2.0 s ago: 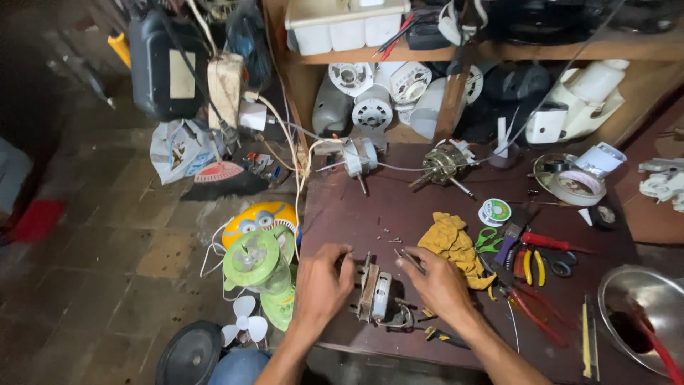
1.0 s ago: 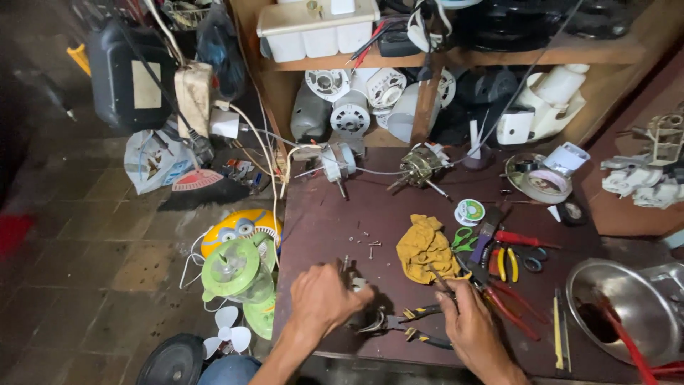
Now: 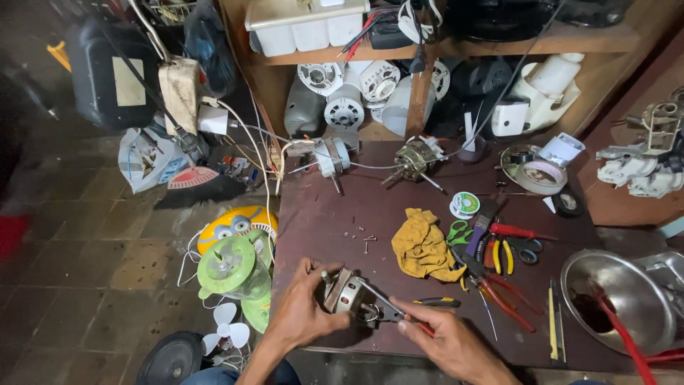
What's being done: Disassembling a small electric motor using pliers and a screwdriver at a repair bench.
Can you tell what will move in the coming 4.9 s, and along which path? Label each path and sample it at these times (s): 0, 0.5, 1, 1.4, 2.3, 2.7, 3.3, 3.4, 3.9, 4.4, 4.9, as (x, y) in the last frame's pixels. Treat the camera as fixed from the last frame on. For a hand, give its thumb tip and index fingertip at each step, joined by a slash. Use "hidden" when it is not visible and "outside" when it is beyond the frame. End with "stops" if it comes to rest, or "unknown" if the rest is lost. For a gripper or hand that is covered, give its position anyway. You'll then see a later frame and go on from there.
small grey electric motor with brown core: (342, 292) (343, 296) (343, 298) (339, 303) (341, 306) stops
screwdriver with orange-red handle: (400, 311) (402, 312) (397, 300) (386, 291) (376, 296) (412, 306) (412, 307) (413, 305) stops
left hand: (349, 318)/(341, 266) (348, 324)/(341, 269) (346, 326)/(343, 271) (344, 339)/(340, 274) (335, 283)/(341, 285) stops
right hand: (401, 325)/(393, 297) (400, 320)/(390, 297) (400, 310)/(398, 295) (387, 296)/(396, 298) (381, 308)/(379, 305) (380, 306)/(372, 291) (378, 304)/(373, 293) (374, 300)/(383, 301) stops

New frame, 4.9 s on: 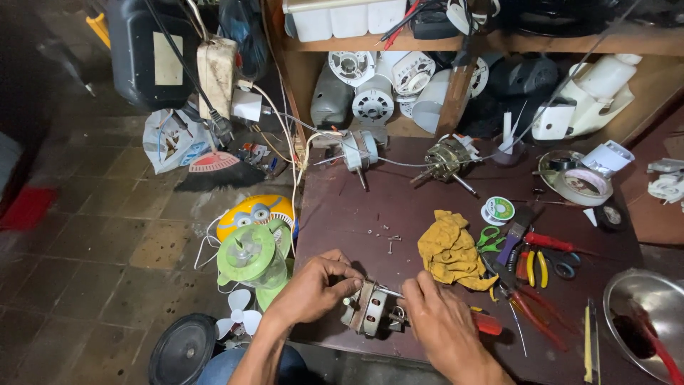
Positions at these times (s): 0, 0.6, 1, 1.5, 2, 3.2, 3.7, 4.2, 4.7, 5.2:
small grey electric motor with brown core: (367, 308) (366, 308) (365, 307) (363, 307) (364, 308) (355, 317) (353, 291) (352, 290) (357, 297) (358, 299)
screwdriver with orange-red handle: (442, 309) (443, 314) (448, 309) (399, 294) (423, 265) (461, 301) (455, 315) (409, 318) (406, 324) (402, 308)
long silver screw: hidden hidden hidden (377, 287) (397, 254) (402, 240) stops
left hand: (362, 281)/(366, 288) (361, 281)/(364, 289) (356, 279)/(360, 282) (360, 280)/(367, 284) (368, 250)/(369, 255) (371, 300)/(350, 296) (355, 311)/(346, 264) (355, 313)/(348, 268) (358, 325)/(354, 273) (367, 324)/(354, 272)
right hand: (399, 302)/(411, 305) (408, 314)/(396, 290) (421, 307)/(407, 302) (382, 296)/(386, 299) (407, 265)/(422, 257) (482, 326)/(457, 288) (450, 303)/(439, 285) (410, 326)/(398, 303) (409, 325)/(394, 321) (404, 318)/(403, 302)

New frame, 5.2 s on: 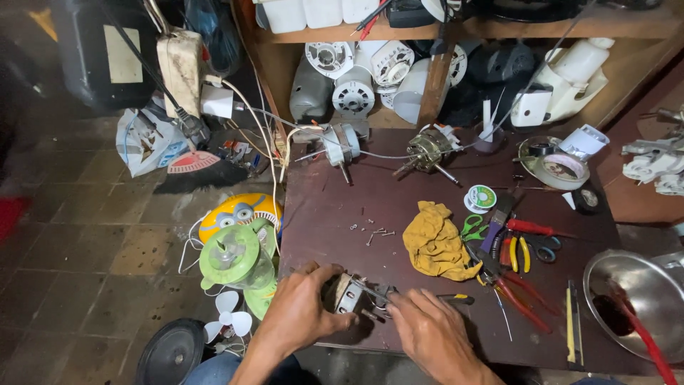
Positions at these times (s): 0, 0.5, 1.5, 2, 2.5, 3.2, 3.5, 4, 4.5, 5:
screwdriver with orange-red handle: (389, 302) (377, 297) (414, 308) (413, 306) (412, 310) (415, 313) (416, 310) (418, 308) (368, 278) (371, 275)
right hand: (392, 311)/(390, 295) (386, 305)/(393, 306) (384, 299)/(392, 305) (378, 299)/(391, 303) (376, 301)/(386, 303) (383, 306)/(375, 296) (373, 299)/(378, 295) (376, 296)/(376, 287) (353, 289)/(356, 291) (360, 290)/(365, 294)

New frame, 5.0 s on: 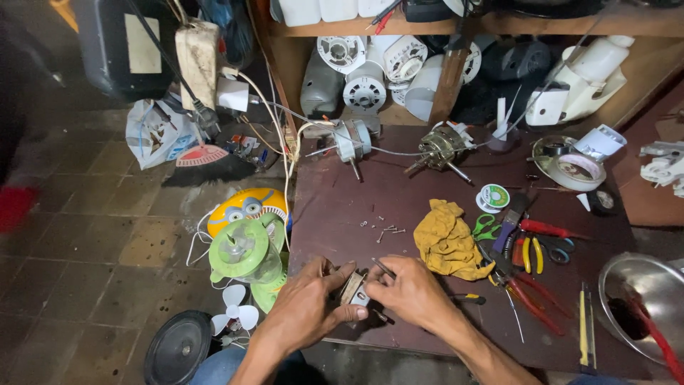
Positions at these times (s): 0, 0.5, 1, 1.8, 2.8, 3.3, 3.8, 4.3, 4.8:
small grey electric motor with brown core: (356, 292) (357, 301) (354, 303) (354, 303) (359, 300) (333, 292) stops
screwdriver with orange-red handle: (390, 273) (409, 243) (444, 273) (523, 305) stops
small grey capacitor with wires: hidden (395, 291) (395, 291) (395, 291) (428, 300) (429, 277) (425, 283) stops
long silver screw: (366, 278) (388, 245) stops
left hand: (366, 314)/(354, 263) (355, 276)/(355, 273) (353, 254)/(350, 253) (382, 275)/(370, 249) (385, 296)/(373, 262) (405, 298)/(404, 283) (412, 293)/(405, 291) stops
right hand: (370, 287)/(375, 291) (399, 249)/(400, 248) (425, 271)/(433, 263) (436, 294)/(413, 272) (436, 295)/(419, 281) (438, 297)/(432, 292) (445, 304)/(429, 300) (449, 307)/(429, 304) (445, 310)/(433, 300)

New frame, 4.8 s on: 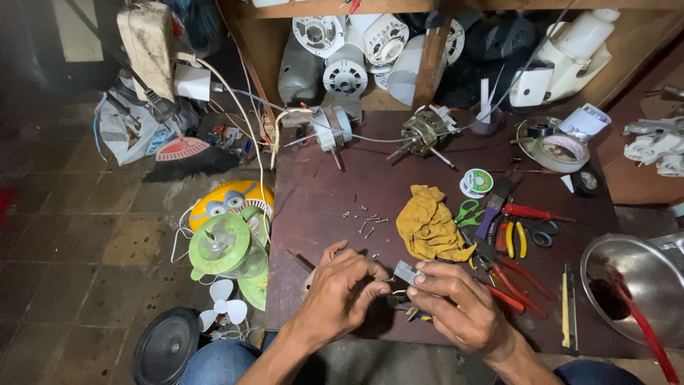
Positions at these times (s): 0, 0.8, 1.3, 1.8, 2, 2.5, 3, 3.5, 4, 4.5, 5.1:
black and yellow cutting pliers: (413, 308) (413, 308) (413, 308) (413, 308) (413, 308) (413, 308) (413, 308) (413, 308) (413, 308) (413, 308) (422, 287)
small grey capacitor with wires: (406, 272) (401, 281) (407, 273) (409, 273) (408, 275) (412, 266) (402, 248) (395, 255) (353, 233) (342, 229) (358, 228)
left hand: (389, 286)/(382, 283) (394, 287)/(387, 289) (395, 282)/(386, 287) (396, 285)/(389, 286) (387, 283)/(380, 290) (384, 284)/(384, 284) (387, 274)/(378, 275) (391, 273)/(378, 281) (351, 246)/(347, 229) (342, 240)/(336, 227) (355, 241)/(358, 222)
right hand: (425, 299)/(413, 289) (402, 302)/(413, 288) (405, 283)/(403, 266) (406, 280)/(403, 266) (405, 284)/(403, 267) (411, 272)/(406, 255) (418, 264)/(408, 238) (412, 267)/(397, 246) (491, 259)/(491, 241) (463, 293)/(461, 265) (436, 296)/(439, 301)

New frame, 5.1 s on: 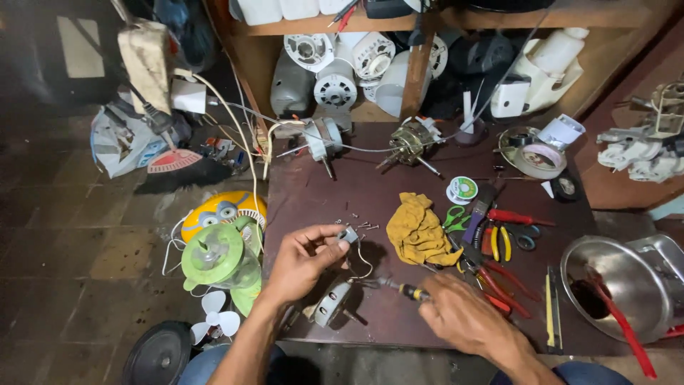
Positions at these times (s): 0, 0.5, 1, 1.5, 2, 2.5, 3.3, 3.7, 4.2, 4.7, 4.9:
black and yellow cutting pliers: (411, 291) (415, 284) (411, 283) (409, 284) (408, 283) (401, 284) (401, 284) (401, 284) (411, 275) stops
small grey capacitor with wires: (348, 235) (360, 249) (363, 252) (362, 252) (355, 244) (366, 245) (370, 252) (371, 253) (345, 225) (330, 232) (327, 227)
left hand: (345, 247)/(348, 229) (359, 259)/(364, 242) (361, 261)/(366, 246) (361, 262)/(366, 246) (354, 253)/(357, 237) (362, 252)/(363, 241) (366, 260)/(368, 250) (367, 260)/(369, 251) (341, 235)/(340, 224) (324, 230)/(326, 229) (315, 228)/(320, 234)
right hand: (425, 300)/(429, 305) (427, 300)/(403, 257) (422, 299)/(400, 253) (421, 301)/(399, 255) (416, 301)/(395, 268) (425, 304)/(399, 255) (428, 305)/(399, 257) (428, 302)/(400, 258) (435, 291)/(412, 251) (413, 293)/(414, 259) (412, 295)/(414, 261)

